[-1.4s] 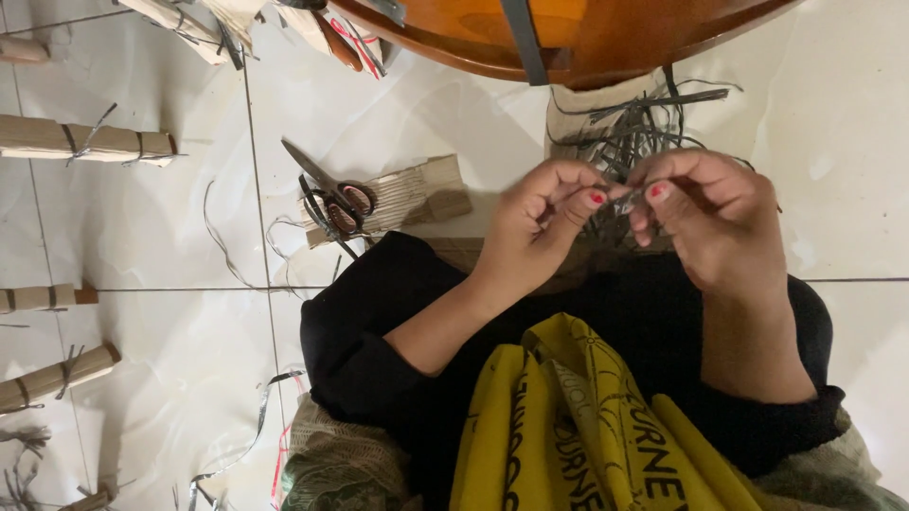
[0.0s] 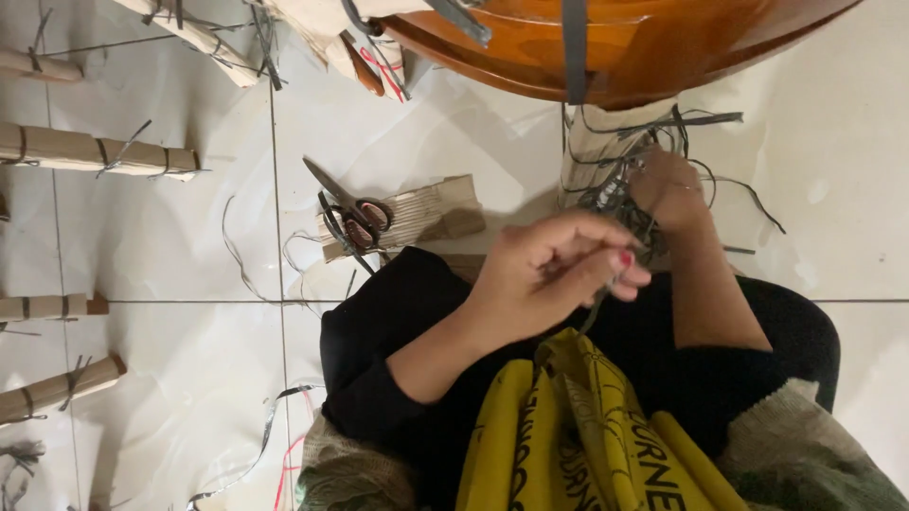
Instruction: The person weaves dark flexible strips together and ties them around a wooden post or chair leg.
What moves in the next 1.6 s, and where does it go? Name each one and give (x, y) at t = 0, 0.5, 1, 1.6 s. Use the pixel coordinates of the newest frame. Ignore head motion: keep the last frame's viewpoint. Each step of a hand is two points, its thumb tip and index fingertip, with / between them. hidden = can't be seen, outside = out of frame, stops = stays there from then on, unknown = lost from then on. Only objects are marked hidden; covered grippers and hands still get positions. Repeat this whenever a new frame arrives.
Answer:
dark plastic strip: (608, 284) (628, 222) stops
left hand: (620, 269)/(633, 251) (611, 229)/(621, 208) (616, 234)/(627, 209) (618, 239)/(626, 205)
right hand: (627, 168)/(634, 184) (635, 232)/(641, 205) (640, 213)/(641, 210) (638, 214)/(636, 214)

